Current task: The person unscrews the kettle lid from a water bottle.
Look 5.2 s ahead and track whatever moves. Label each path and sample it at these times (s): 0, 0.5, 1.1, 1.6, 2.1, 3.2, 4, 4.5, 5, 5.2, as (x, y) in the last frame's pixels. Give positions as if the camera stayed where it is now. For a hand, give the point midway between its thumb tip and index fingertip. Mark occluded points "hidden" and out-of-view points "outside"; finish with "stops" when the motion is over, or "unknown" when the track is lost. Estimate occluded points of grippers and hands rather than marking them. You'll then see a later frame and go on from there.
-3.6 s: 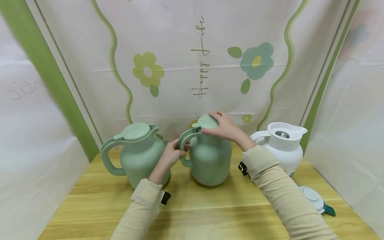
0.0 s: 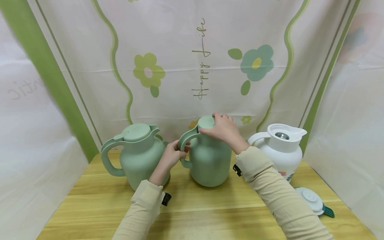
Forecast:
green kettle lid with white stopper: (207, 123) (207, 121) (211, 115) (219, 113) (226, 119) (235, 136) (240, 147) (240, 153) (241, 161) (242, 164)
right hand: (206, 123) (207, 120) (213, 112) (222, 111) (230, 117) (240, 136) (245, 147) (243, 152) (244, 159) (246, 164)

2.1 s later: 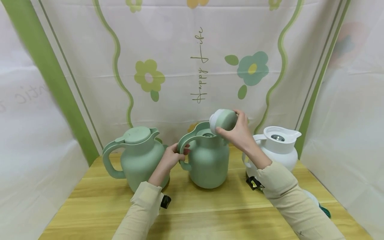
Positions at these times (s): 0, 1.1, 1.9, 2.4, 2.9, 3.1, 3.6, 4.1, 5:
green kettle lid with white stopper: (223, 121) (230, 136) (236, 146) (235, 152) (237, 160) (238, 163) (239, 167) (238, 174) (238, 186)
right hand: (227, 119) (237, 138) (242, 148) (240, 153) (241, 160) (243, 165) (244, 172) (243, 178) (244, 191)

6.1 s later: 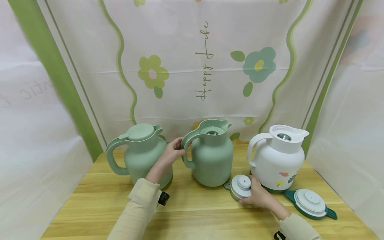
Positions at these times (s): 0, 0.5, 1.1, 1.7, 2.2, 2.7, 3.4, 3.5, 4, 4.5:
green thermos kettle: (146, 160) (146, 160) (146, 160) (146, 160) (146, 160) (146, 160) (146, 162) (146, 162) (148, 163) (153, 165)
left hand: (186, 147) (168, 151) (129, 154) (106, 150) (112, 155) (117, 154) (115, 155) (115, 155) (117, 155) (122, 154)
right hand: (246, 191) (247, 185) (225, 162) (184, 151) (166, 140) (155, 131) (144, 133) (143, 133) (140, 134) (143, 135)

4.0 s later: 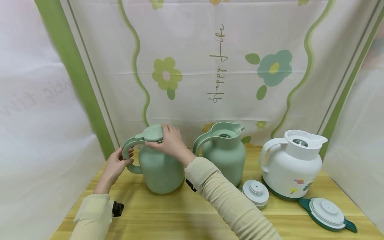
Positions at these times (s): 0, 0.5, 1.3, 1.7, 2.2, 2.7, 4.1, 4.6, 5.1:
green thermos kettle: (161, 164) (165, 165) (169, 167) stops
left hand: (130, 154) (135, 154) (140, 157) (140, 155) (139, 156) (139, 157) (138, 155) stops

